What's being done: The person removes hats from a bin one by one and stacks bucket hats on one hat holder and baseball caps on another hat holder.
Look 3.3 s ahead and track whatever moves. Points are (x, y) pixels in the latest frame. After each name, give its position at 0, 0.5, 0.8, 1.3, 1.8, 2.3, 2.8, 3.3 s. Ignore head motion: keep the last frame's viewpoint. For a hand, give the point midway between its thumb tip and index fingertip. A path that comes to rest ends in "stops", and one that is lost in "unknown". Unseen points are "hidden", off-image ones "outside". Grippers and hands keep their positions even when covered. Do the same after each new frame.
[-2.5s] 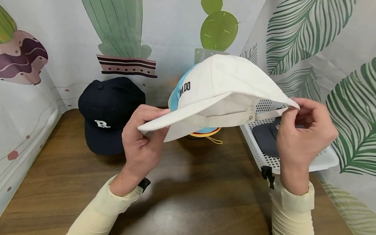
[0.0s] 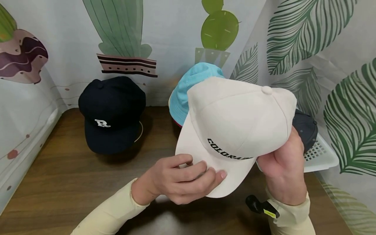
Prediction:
white COLORADO baseball cap: (232, 131) (229, 136) (227, 139) (223, 145) (209, 150) (193, 149) (171, 146) (148, 140)
left hand: (214, 174) (201, 190) (161, 117) (169, 119) (168, 115) (149, 112) (126, 109) (103, 103)

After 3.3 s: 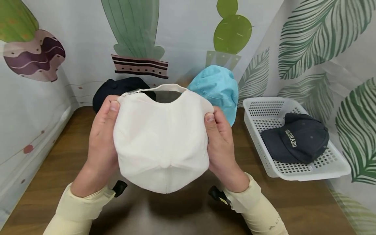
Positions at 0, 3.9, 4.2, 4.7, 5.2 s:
white COLORADO baseball cap: (162, 140) (119, 115) stops
right hand: (198, 112) (148, 98) (148, 98) (151, 97) (153, 96)

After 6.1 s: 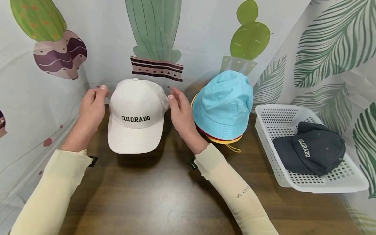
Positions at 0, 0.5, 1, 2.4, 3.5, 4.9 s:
left hand: (102, 90) (105, 94) (127, 105) (188, 136) (222, 157) (258, 168)
right hand: (167, 91) (171, 102) (184, 114) (242, 106) (333, 100) (344, 115)

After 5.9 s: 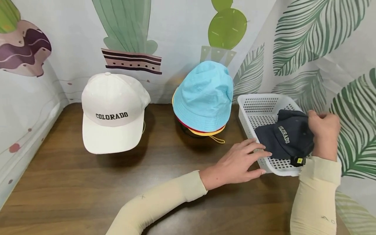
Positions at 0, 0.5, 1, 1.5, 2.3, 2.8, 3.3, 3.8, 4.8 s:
dark gray COLORADO baseball cap: (288, 136) (286, 136) (283, 134) (281, 131) (286, 125) (286, 120) (294, 119) (299, 117) (285, 134)
left hand: (262, 162) (264, 163) (264, 162) (264, 162) (264, 162) (264, 162) (263, 161) (261, 160) (239, 143)
right hand: (311, 114) (309, 119) (302, 117) (295, 111) (306, 107) (313, 104) (322, 103) (325, 103) (304, 119)

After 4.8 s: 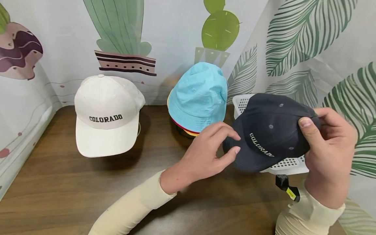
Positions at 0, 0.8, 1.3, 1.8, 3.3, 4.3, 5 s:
dark gray COLORADO baseball cap: (273, 132) (225, 149) (208, 155) (208, 144) (211, 142) (189, 131) (170, 117)
left hand: (233, 143) (216, 141) (199, 142) (188, 159) (179, 162) (153, 134) (142, 115)
right hand: (295, 118) (238, 137) (218, 138) (224, 122) (239, 107) (233, 107) (201, 130)

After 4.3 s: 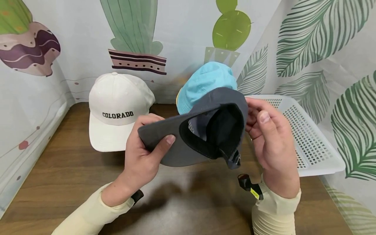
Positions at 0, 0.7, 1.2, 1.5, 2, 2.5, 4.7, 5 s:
dark gray COLORADO baseball cap: (200, 129) (182, 115) (183, 114) (193, 115) (199, 114) (198, 103) (204, 128) (203, 129)
left hand: (165, 131) (154, 113) (152, 112) (150, 113) (151, 121) (145, 120) (202, 193) (162, 153)
right hand: (245, 106) (213, 129) (222, 124) (244, 110) (263, 104) (261, 106) (234, 101) (235, 102)

